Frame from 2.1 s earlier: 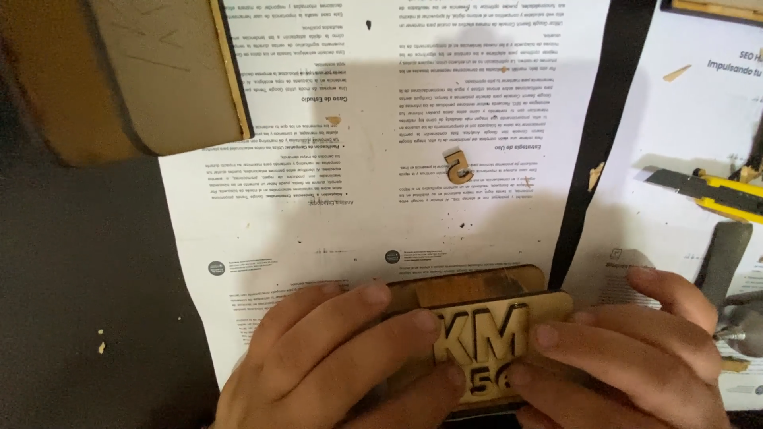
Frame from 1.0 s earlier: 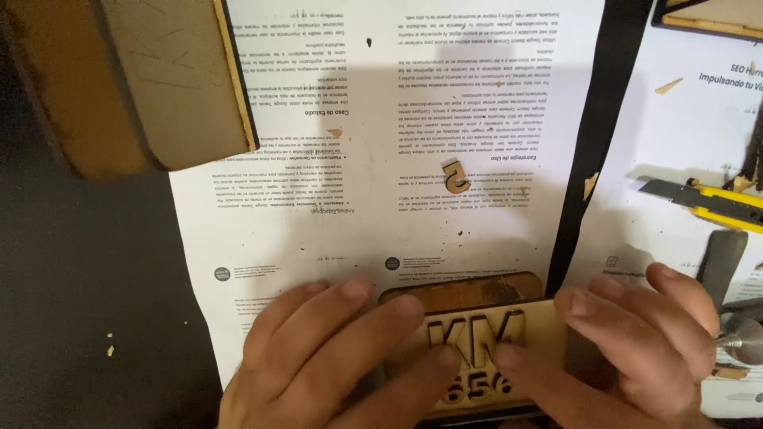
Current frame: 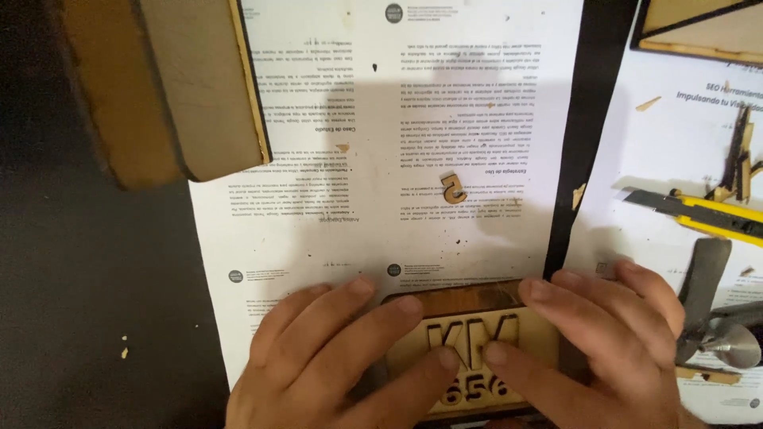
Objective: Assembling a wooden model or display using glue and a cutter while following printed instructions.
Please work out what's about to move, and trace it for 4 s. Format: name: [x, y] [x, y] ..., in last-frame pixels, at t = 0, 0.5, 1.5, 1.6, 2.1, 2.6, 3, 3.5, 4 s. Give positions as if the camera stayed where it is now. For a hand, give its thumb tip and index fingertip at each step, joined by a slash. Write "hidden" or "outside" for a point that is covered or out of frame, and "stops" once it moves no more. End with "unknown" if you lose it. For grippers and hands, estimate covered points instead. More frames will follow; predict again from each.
wooden KM 656 holder with QR code: [471, 352] [471, 350] [481, 373] [483, 373] [472, 384] [467, 373] [472, 396] outside [473, 428]
small brown cardboard spacer block: [459, 302] [459, 299] [493, 353] [496, 363] [492, 396] outside outside outside hidden
left hand: [437, 362]/[453, 362] [453, 380]/[455, 360] [450, 415]/[453, 378] [449, 420]/[454, 384] outside/[435, 417] outside/[432, 428] outside [424, 428]/[415, 398] [430, 409]/[405, 390]
right hand: [492, 340]/[492, 347] [535, 390]/[504, 359] outside/[565, 377] outside/[562, 389] outside outside/[553, 380] outside outside outside

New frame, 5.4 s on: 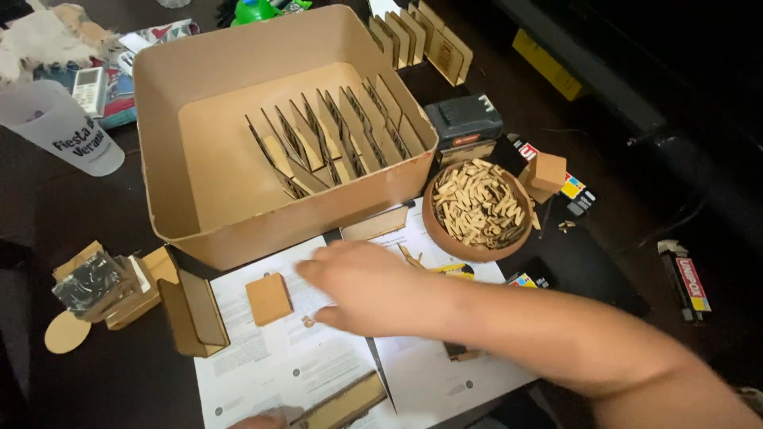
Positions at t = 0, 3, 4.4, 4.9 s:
wooden KM 656 holder with QR code: [467, 153] [467, 153] [464, 136] [489, 100]
black power tool battery: [463, 120] [451, 116] [621, 290] [621, 290]
right hand: [323, 310]/[309, 269] [472, 144]/[452, 82] [482, 121]/[477, 100] [514, 81]/[505, 76]

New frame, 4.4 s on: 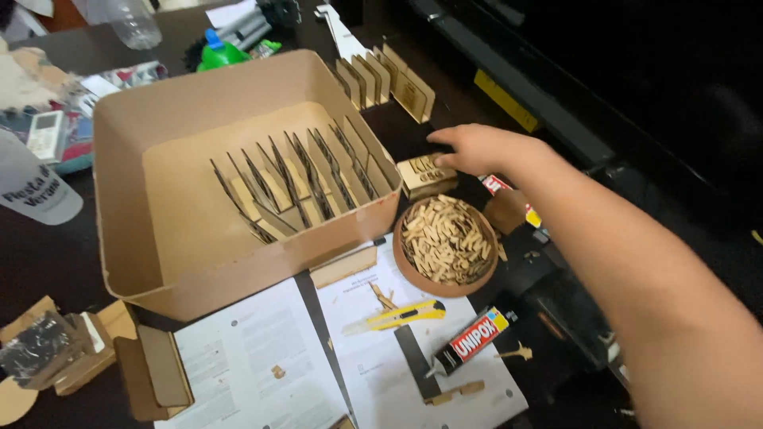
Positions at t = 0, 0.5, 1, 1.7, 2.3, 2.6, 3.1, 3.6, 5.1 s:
wooden KM 656 holder with QR code: [427, 174] [447, 140] [443, 328] outside outside outside outside outside [217, 209]
small brown cardboard spacer block: hidden hidden hidden outside outside outside [507, 418] hidden hidden
right hand: [442, 161]/[436, 141] [468, 123]/[460, 119] [481, 290]/[459, 274] outside outside outside/[300, 403] outside/[486, 385] outside [175, 208]/[198, 212]

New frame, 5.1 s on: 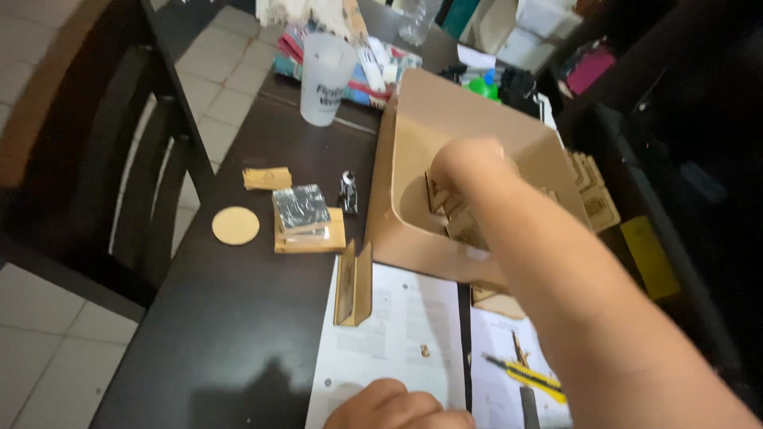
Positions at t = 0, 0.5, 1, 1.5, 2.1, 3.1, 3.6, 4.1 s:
small brown cardboard spacer block: hidden [495, 305] [432, 287] [448, 285] [448, 285] [436, 287] [504, 319] outside
right hand: [453, 180]/[456, 192] [494, 314]/[476, 282] [451, 297]/[435, 294] [496, 321]/[489, 292] outside [451, 302]/[443, 283] [519, 338]/[517, 325] outside

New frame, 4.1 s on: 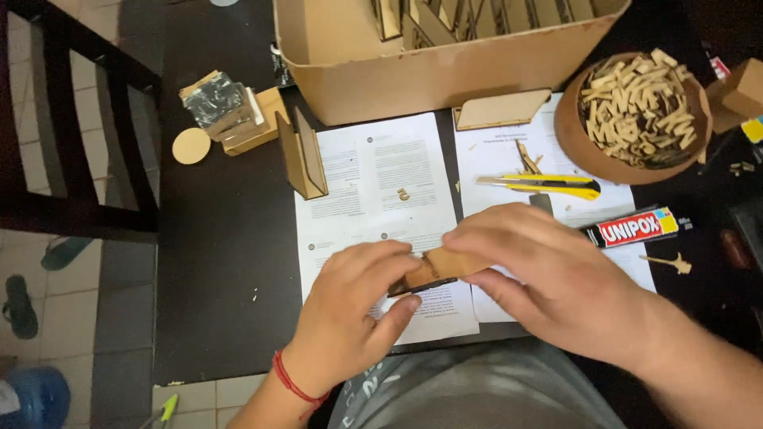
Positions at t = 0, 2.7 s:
wooden KM 656 holder with QR code: [423, 274] outside
right hand: [476, 276]/[456, 239] [659, 95]/[613, 116]

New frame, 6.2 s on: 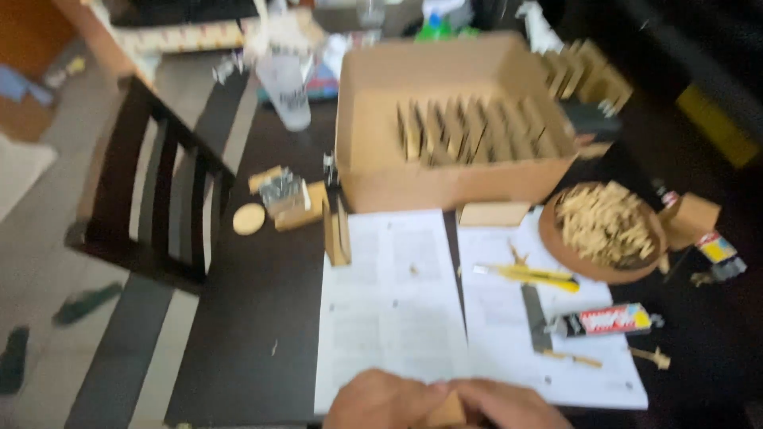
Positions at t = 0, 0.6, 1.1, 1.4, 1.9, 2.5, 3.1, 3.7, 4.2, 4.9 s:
plain wooden U-shaped holder: [336, 229] [336, 229] [336, 229] [336, 229] [352, 273] [413, 402] [382, 370] stops
small brown cardboard spacer block: [444, 412] [364, 329] [356, 315] [358, 315] [358, 315] [358, 315] [358, 316] [410, 358] [398, 355] [395, 361]
left hand: [451, 379]/[428, 421] [350, 343]/[352, 325] [345, 328]/[339, 318] [296, 263]/[326, 240] [307, 269]/[335, 266] outside/[362, 396] [363, 391]/[361, 386] [376, 374]/[377, 373] [382, 379]/[375, 373] [380, 379]/[379, 379]
right hand: [458, 425]/[436, 391] outside/[476, 415] [479, 418]/[473, 406] outside/[484, 428] outside [471, 401]/[461, 413] [357, 324]/[347, 319] [407, 372]/[391, 340] [400, 370]/[383, 326] [410, 369]/[385, 335]

